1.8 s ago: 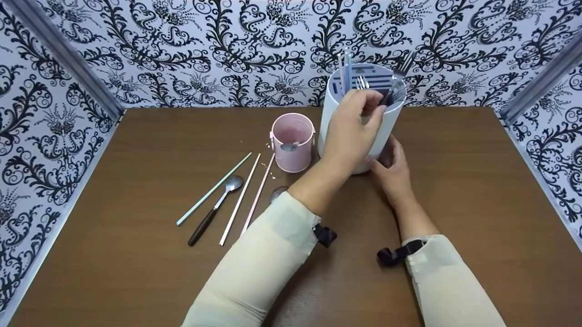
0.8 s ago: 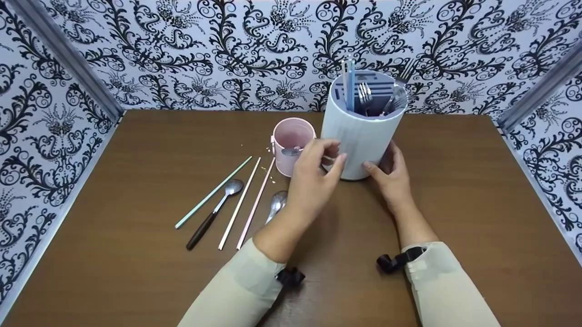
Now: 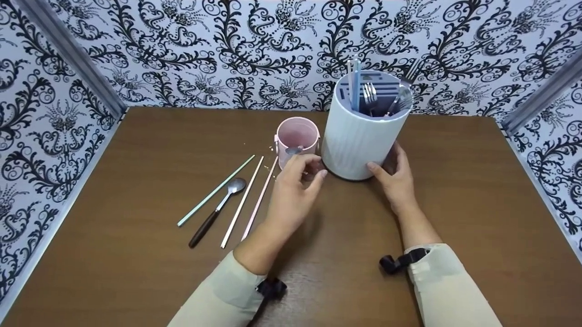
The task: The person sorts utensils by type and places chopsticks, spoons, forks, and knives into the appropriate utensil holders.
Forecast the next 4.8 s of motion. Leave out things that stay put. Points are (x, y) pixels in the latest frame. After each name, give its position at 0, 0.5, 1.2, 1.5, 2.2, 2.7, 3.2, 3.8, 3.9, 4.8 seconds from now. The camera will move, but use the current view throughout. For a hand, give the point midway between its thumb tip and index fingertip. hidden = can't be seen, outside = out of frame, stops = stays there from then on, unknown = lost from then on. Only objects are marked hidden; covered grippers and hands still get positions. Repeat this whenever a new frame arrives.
spoon with teal handle: (282, 209) (282, 209) (282, 209) (282, 209) (282, 209) (255, 233) (252, 237) (247, 247) (247, 247) (226, 216)
left hand: (325, 169) (313, 169) (295, 181) (288, 193) (278, 212) (273, 219) (272, 224) (277, 227) (278, 228) (269, 197)
right hand: (382, 154) (382, 154) (382, 153) (382, 154) (383, 154) (383, 155) (389, 155) (370, 162) (357, 163) (313, 155)

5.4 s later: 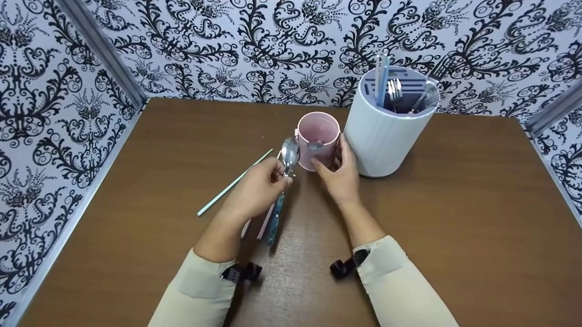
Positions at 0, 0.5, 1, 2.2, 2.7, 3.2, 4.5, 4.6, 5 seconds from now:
spoon with teal handle: (282, 190) (284, 177) (286, 150) (280, 122) (293, 130) (300, 135) stops
left hand: (289, 181) (288, 168) (287, 144) (280, 117) (296, 126) (302, 133) (300, 142) (301, 143) (298, 148)

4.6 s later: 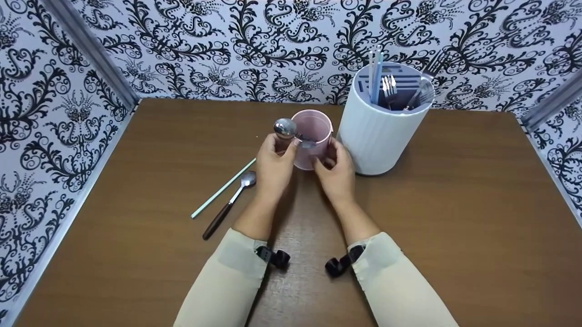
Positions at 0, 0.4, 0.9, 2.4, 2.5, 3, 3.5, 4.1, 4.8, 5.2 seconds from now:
pink chopstick: (271, 196) (271, 196) (271, 196) (275, 193) (275, 193) (276, 198) (275, 194) (277, 185) (274, 162) (275, 154)
left hand: (295, 142) (292, 148) (288, 156) (276, 183) (276, 185) (279, 192) (280, 191) (282, 177) (276, 158) (276, 153)
right hand: (323, 150) (323, 150) (322, 150) (323, 150) (323, 150) (323, 150) (325, 152) (347, 159) (409, 148) (404, 146)

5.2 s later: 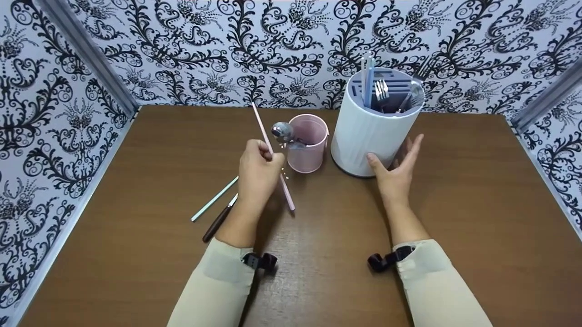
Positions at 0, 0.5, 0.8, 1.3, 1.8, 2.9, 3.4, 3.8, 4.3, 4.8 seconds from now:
pink chopstick: (273, 156) (289, 147) (301, 128) (314, 84) (330, 67) (358, 84) (362, 80) (365, 87) stops
left hand: (274, 156) (291, 147) (306, 130) (323, 89) (340, 72) (362, 88) (368, 90) (367, 90) (368, 92) (362, 108)

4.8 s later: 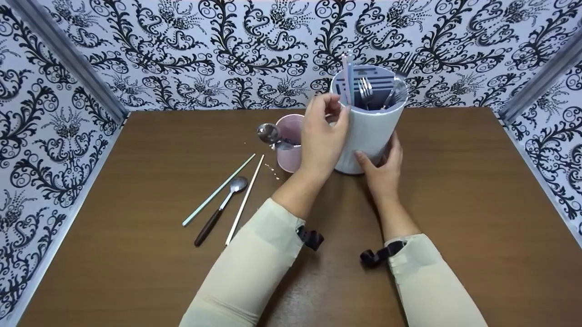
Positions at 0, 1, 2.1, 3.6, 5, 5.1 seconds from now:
white chopstick: (245, 200) (245, 200) (245, 200) (245, 200) (257, 195) (256, 195)
left hand: (346, 106) (312, 149) (269, 143) (254, 187) (257, 192) (259, 193)

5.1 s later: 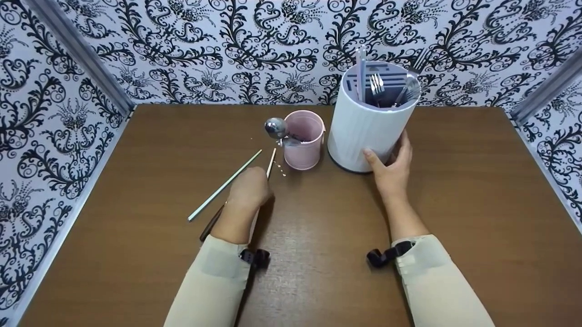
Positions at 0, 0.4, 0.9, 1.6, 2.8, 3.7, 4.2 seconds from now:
white chopstick: (264, 192) (265, 186) (265, 167) (266, 155) (282, 150) (296, 121) (305, 91)
left hand: (265, 190) (268, 184) (264, 166) (266, 154) (284, 155) (303, 127) (315, 94)

